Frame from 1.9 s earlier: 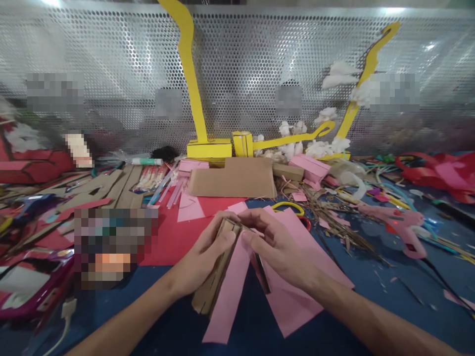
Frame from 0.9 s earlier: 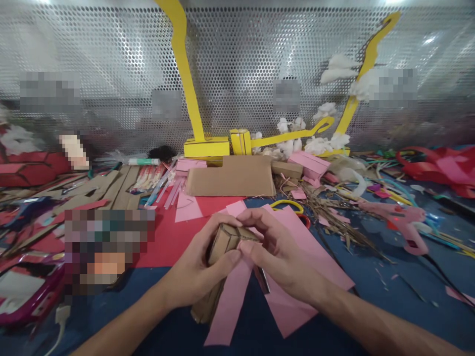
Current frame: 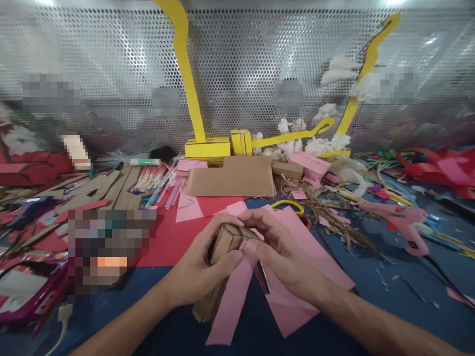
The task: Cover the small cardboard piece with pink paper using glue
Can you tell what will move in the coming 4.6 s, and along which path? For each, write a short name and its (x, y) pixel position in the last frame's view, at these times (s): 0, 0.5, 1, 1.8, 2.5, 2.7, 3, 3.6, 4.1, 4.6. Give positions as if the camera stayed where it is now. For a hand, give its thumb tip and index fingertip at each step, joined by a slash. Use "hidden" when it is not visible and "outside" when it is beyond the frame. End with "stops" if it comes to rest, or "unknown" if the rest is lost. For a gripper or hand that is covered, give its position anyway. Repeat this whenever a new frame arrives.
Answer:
small cardboard box with pink paper strip: (223, 273) (223, 275) (224, 275) (224, 275) (222, 271) (223, 270) (224, 270) (226, 265) stops
left hand: (242, 250)/(243, 230) (244, 254)/(246, 232) (245, 254)/(247, 232) (243, 253)/(246, 231) (242, 247)/(242, 225) (240, 241)/(241, 221) (239, 243)/(239, 220) (237, 239)/(235, 214) (234, 234)/(232, 213) (238, 242)/(236, 215)
right hand: (244, 241)/(241, 227) (248, 238)/(243, 227) (250, 241)/(244, 227) (249, 237)/(243, 226) (250, 227)/(242, 222) (249, 233)/(245, 228) (253, 225)/(250, 234) (258, 221)/(251, 221) (252, 227)/(251, 231) (254, 225)/(261, 238)

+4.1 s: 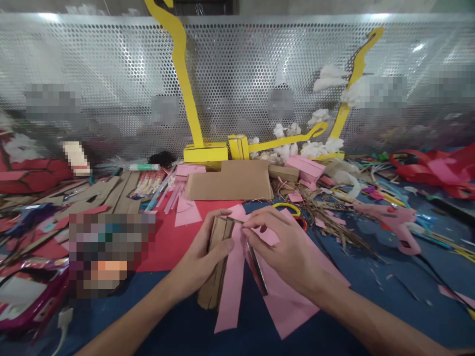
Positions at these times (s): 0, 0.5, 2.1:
right hand: (248, 230)/(247, 233) (250, 227)/(257, 239) (251, 229)/(251, 239)

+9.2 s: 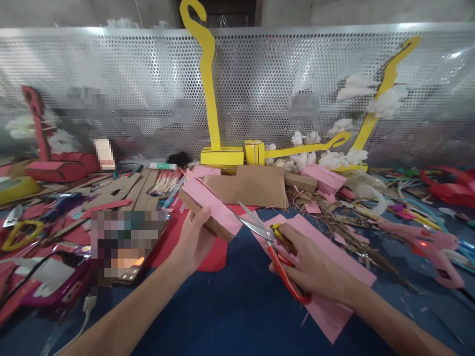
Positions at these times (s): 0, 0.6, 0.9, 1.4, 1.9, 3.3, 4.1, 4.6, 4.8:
small cardboard box with pink paper strip: (210, 209) (209, 209) (211, 211) (207, 209) (210, 211) (218, 215) (225, 220) (227, 221) (231, 226)
left hand: (211, 204)/(213, 201) (214, 211)/(212, 202) (213, 211)/(211, 202) (209, 211)/(210, 192) (214, 213)/(212, 193) (219, 219)/(223, 207) (229, 224)/(229, 204) (230, 227)/(228, 207) (233, 231)/(232, 211)
right hand: (272, 258)/(280, 250) (278, 264)/(280, 259) (278, 256)/(282, 256) (268, 271)/(280, 253) (267, 268)/(279, 258) (273, 262)/(281, 258) (271, 260)/(280, 255) (270, 256)/(282, 255) (269, 256)/(282, 255)

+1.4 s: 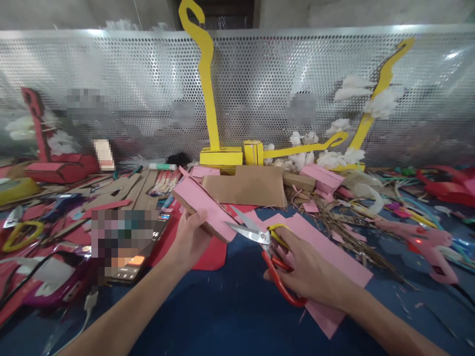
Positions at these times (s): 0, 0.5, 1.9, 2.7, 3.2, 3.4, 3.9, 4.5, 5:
small cardboard box with pink paper strip: (206, 208) (209, 210) (217, 214) (223, 218) (225, 220) (229, 224) (233, 226) (235, 228) (238, 233)
left hand: (208, 210)/(209, 192) (212, 212)/(210, 193) (217, 218)/(221, 206) (227, 223)/(227, 203) (228, 225)/(226, 206) (231, 230)/(230, 210) (238, 229)/(237, 210) (241, 231)/(236, 210) (242, 238)/(237, 217)
right hand: (266, 268)/(277, 251) (265, 266)/(277, 256) (271, 260)/(279, 256) (269, 258)/(278, 253) (268, 254)/(280, 253) (267, 254)/(280, 252) (267, 251)/(279, 253) (267, 256)/(278, 251) (276, 254)/(276, 252)

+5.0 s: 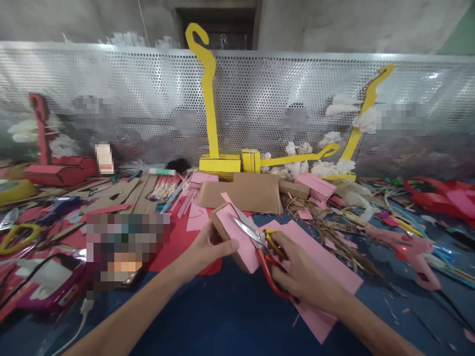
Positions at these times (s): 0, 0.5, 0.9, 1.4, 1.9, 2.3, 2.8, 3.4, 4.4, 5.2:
small cardboard box with pink paper strip: (235, 237) (233, 236) (237, 244) (237, 243) (234, 240) (227, 226) (225, 222) stops
scissors with red and yellow handles: (263, 243) (261, 241) (266, 241) (265, 240) (266, 239) (269, 239) (270, 240) (276, 238) (268, 242) (267, 242)
left hand: (239, 242)/(235, 222) (237, 242)/(234, 223) (239, 248)/(234, 211) (239, 252)/(236, 220) (240, 249)/(234, 213) (237, 244)/(230, 209) (228, 239)/(224, 205) (226, 235)/(222, 201) (223, 230)/(223, 198) (228, 234)/(219, 197)
right hand: (271, 259)/(271, 257) (270, 260)/(268, 257) (267, 264)/(271, 254) (269, 256)/(275, 260) (262, 258)/(272, 254) (263, 256)/(273, 252) (273, 257)/(276, 254) (267, 250)/(274, 244) (272, 258)/(280, 261) (272, 257)/(279, 255)

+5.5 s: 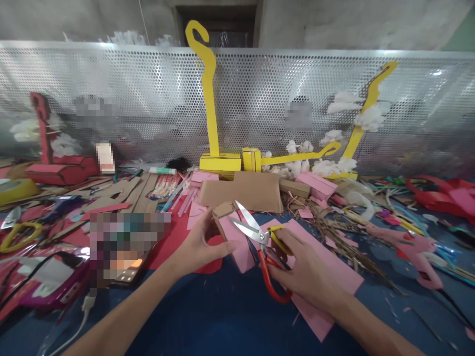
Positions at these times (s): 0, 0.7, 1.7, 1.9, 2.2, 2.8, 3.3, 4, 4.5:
small cardboard box with pink paper strip: (233, 235) (236, 237) (219, 233) (220, 232) (221, 219) (209, 208) (211, 209) (213, 210) (217, 212)
scissors with red and yellow handles: (265, 241) (264, 242) (274, 238) (274, 238) (267, 235) (263, 241) stops
left hand: (234, 243)/(232, 211) (236, 248)/(232, 210) (213, 218)/(239, 223) (215, 217)/(234, 218) (217, 214)/(222, 208) (209, 207)/(213, 205) (211, 208)/(212, 208) (213, 209)/(210, 209) (217, 213)/(214, 196)
right hand: (272, 260)/(277, 257) (268, 259)/(275, 259) (266, 249)/(271, 242) (268, 247)/(269, 242) (269, 253)/(271, 247) (273, 261)/(272, 253) (273, 263)/(271, 255) (273, 253)/(272, 248) (276, 256)/(269, 249)

